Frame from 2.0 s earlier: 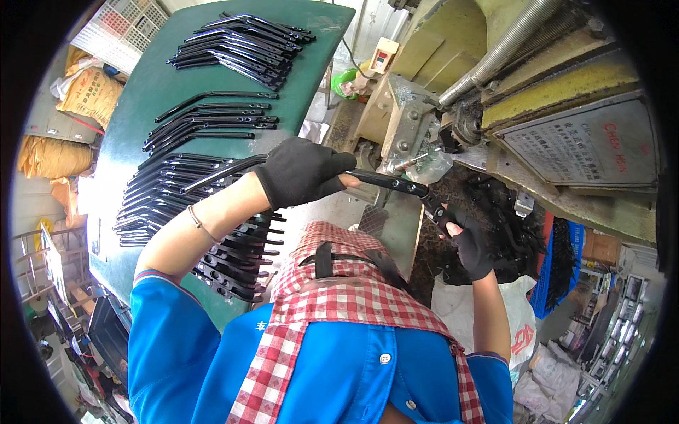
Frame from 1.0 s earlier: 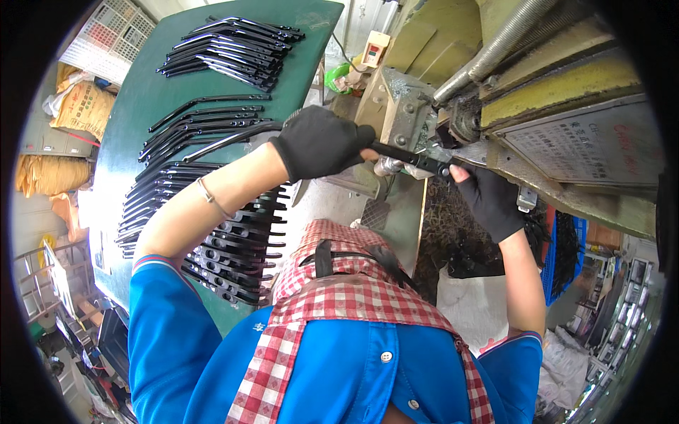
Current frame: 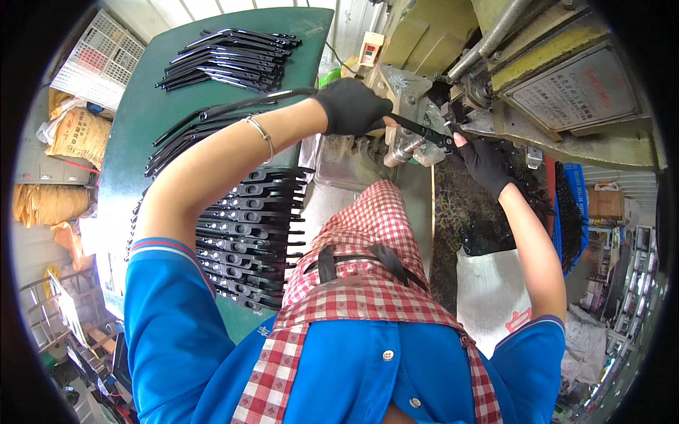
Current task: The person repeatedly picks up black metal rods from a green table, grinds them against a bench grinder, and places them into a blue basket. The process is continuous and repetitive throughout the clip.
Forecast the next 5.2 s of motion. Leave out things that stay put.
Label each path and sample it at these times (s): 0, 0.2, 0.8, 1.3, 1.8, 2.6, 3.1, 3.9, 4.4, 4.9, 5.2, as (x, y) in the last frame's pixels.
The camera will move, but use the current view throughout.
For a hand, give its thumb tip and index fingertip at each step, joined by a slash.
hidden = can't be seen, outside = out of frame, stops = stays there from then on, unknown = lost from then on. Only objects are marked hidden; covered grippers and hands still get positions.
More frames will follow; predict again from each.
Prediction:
black bent wiper arm: (334, 101) (333, 98) (342, 97) (333, 106) (301, 134) (206, 186) (206, 186) hidden hidden hidden hidden
black bent wiper arm: (200, 151) (200, 151) (200, 151) (200, 151) (200, 151) (200, 151) (200, 156) (157, 151) (228, 181) (274, 183) (305, 168)
black wiper mounting head: (458, 149) (459, 150) (448, 152) (453, 157) (429, 145) (286, 175) (286, 175) hidden hidden hidden hidden
left hand: (390, 125)/(374, 113) (389, 125)/(377, 111) (381, 125)/(377, 118) (380, 131)/(373, 119) (351, 151)/(358, 142) (195, 201)/(193, 198) (202, 143)/(198, 148) (163, 158)/(160, 149) (226, 192)/(225, 179) (292, 189)/(277, 182) (323, 175)/(301, 178)
right hand: (454, 134)/(457, 142) (456, 137)/(459, 150) (447, 144)/(458, 152) (429, 191)/(429, 189) (422, 146)/(426, 145) (419, 145)/(425, 148) (440, 132)/(437, 130) (486, 138)/(487, 129) (480, 178)/(475, 166) (481, 173)/(483, 155) (467, 196)/(462, 172)

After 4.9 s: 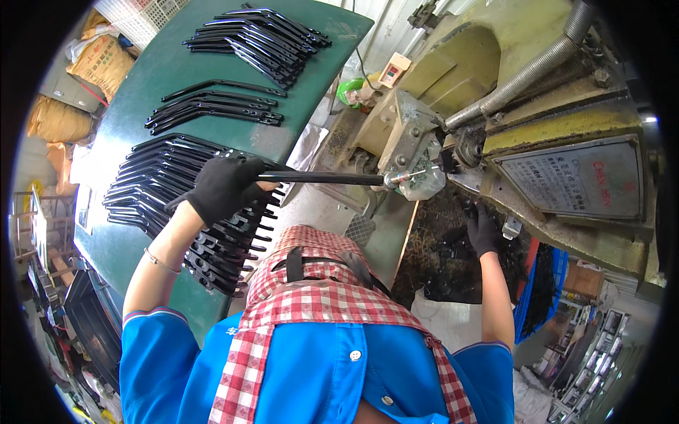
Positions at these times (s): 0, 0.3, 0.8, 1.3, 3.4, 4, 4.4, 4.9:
black bent wiper arm: (255, 176) (287, 170) (291, 181) (295, 175) (207, 163) (207, 149) (207, 149) hidden
black bent wiper arm: hidden hidden (214, 112) (214, 112) (214, 112) (214, 112) (220, 112) (261, 127)
black wiper mounting head: hidden (446, 225) (436, 241) (436, 225) (314, 195) (277, 169) (277, 169) hidden
left hand: (272, 186)/(260, 175) (304, 182)/(283, 178) (311, 198)/(288, 192) (319, 189)/(294, 187) (230, 174)/(243, 166) (211, 131)/(211, 119) (215, 107)/(219, 102) (271, 139)/(287, 127)
right hand: (466, 220)/(473, 203) (441, 241)/(444, 216) (418, 251)/(438, 233) (418, 231)/(439, 220) (413, 179)/(418, 180) (434, 172)/(431, 169) (445, 218)/(448, 210) (436, 226)/(442, 203)

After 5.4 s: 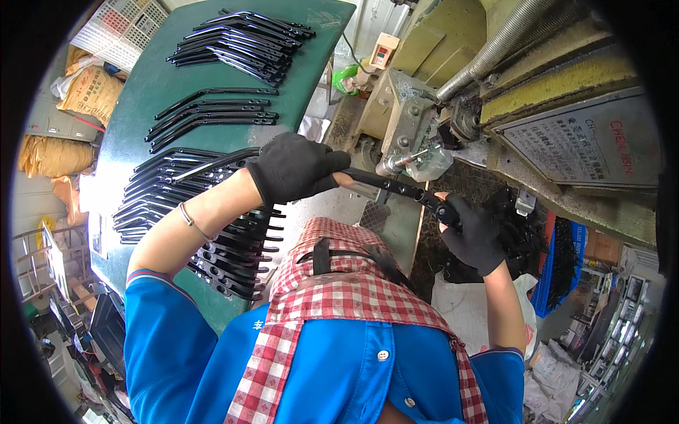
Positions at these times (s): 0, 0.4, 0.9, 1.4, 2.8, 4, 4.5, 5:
black bent wiper arm: (302, 161) (303, 155) (324, 135) (333, 110) (235, 159) (214, 158) hidden hidden
black bent wiper arm: (207, 122) (207, 122) (207, 122) (207, 122) (207, 122) (216, 127) (220, 123) (296, 153)
black wiper mounting head: (445, 212) (443, 217) (451, 189) (444, 180) (372, 182) (280, 169) hidden hidden
left hand: (345, 184)/(337, 168) (348, 187)/(336, 169) (372, 163)/(353, 148) (380, 142)/(370, 128) (264, 167)/(278, 161) (227, 136)/(231, 120) (237, 128)/(247, 116) (341, 171)/(331, 157)
right hand: (440, 223)/(440, 199) (422, 228)/(440, 211) (430, 196)/(449, 178) (426, 185)/(436, 170) (423, 159)/(429, 162) (429, 155)/(433, 149) (470, 238)/(479, 228) (438, 219)/(451, 195)

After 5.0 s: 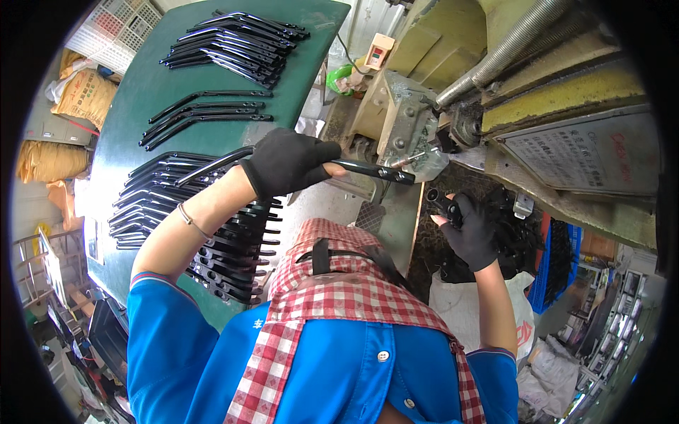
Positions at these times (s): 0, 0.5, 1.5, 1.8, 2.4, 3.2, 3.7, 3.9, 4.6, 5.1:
black bent wiper arm: (292, 157) (290, 157) (316, 137) (321, 113) (330, 98) (336, 104) (193, 167) (198, 162) (198, 162) hidden
black bent wiper arm: (208, 93) (208, 93) (208, 93) (208, 93) (208, 93) (208, 93) (208, 93) (208, 93) (219, 91) (203, 108)
black wiper mounting head: (446, 207) (444, 207) (444, 187) (443, 173) (442, 173) (452, 166) (276, 170) (275, 170) (275, 170) hidden
left hand: (338, 175)/(327, 160) (336, 178)/(319, 165) (366, 162)/(347, 147) (372, 142)/(356, 126) (374, 137)/(368, 122) (383, 142)/(400, 135) (201, 178)/(208, 171) (187, 176)/(187, 176) (229, 92)/(231, 88) (221, 110)/(229, 97)
right hand: (434, 220)/(447, 197) (433, 216)/(444, 192) (426, 193)/(441, 168) (429, 181)/(442, 156) (427, 178)/(443, 166) (414, 160)/(424, 155) (423, 156)/(428, 157) (441, 159)/(436, 158) (437, 163)/(432, 163) (495, 198)/(498, 197)

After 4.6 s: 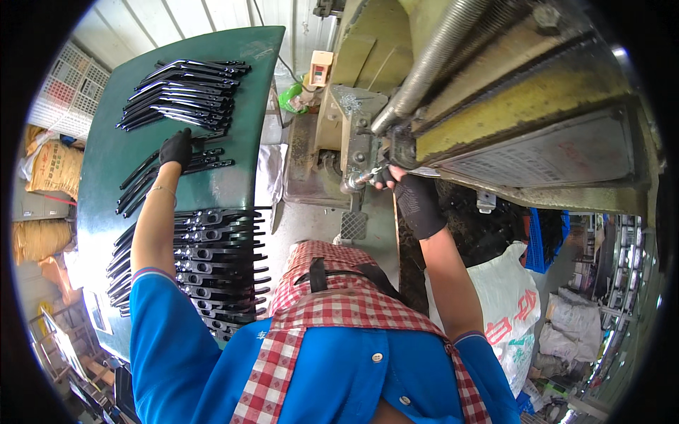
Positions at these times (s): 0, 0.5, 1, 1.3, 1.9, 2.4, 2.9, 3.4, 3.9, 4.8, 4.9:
black bent wiper arm: (177, 143) (165, 170) (280, 211) (274, 212) (266, 187) (283, 157) (283, 139) (276, 139) (290, 140) (172, 223) (172, 223)
black wiper mounting head: hidden hidden (470, 206) (457, 208) (417, 202) (424, 180) (414, 179) (415, 184) (415, 174) (246, 213) (246, 213)
left hand: (187, 143)/(188, 137) (182, 168)/(186, 154) (331, 222)/(324, 203) (321, 225)/(313, 207) (317, 202)/(299, 190) (332, 174)/(316, 159) (332, 164)/(323, 152) (315, 163)/(314, 150) (340, 166)/(347, 152) (182, 198)/(177, 193) (185, 188)/(180, 177)
right hand: (400, 168)/(395, 168) (469, 179)/(471, 176) (514, 193)/(508, 198) (494, 198)/(483, 202) (400, 221)/(418, 194) (409, 195)/(414, 166) (399, 191)/(407, 169) (376, 226)/(376, 221) (379, 174)/(388, 168) (394, 154)/(396, 155) (397, 159)/(398, 158)

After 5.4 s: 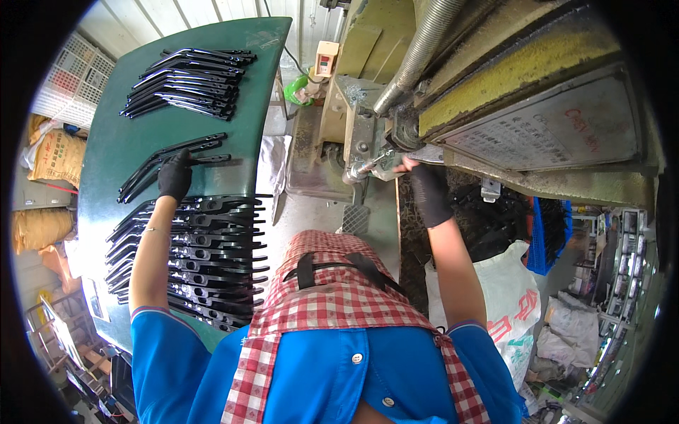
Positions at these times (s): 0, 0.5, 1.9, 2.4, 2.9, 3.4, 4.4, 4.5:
black bent wiper arm: (176, 163) (192, 167) (259, 178) (274, 133) (270, 130) (260, 140) (168, 197) (167, 196)
black wiper mounting head: hidden (443, 189) (412, 201) (421, 171) (411, 169) (411, 173) (254, 185) (252, 185)
left hand: (187, 167)/(189, 157) (221, 161)/(230, 148) (324, 195)/(299, 181) (334, 155)/(314, 141) (335, 150)/(323, 135) (323, 157)/(316, 141) (191, 185)/(190, 186) (190, 181)/(186, 182)
right hand: (407, 163)/(406, 154) (442, 193)/(446, 180) (397, 211)/(414, 187) (399, 181)/(410, 163) (399, 174)/(415, 155) (382, 183)/(385, 177) (381, 163)/(390, 155) (383, 160)/(393, 154)

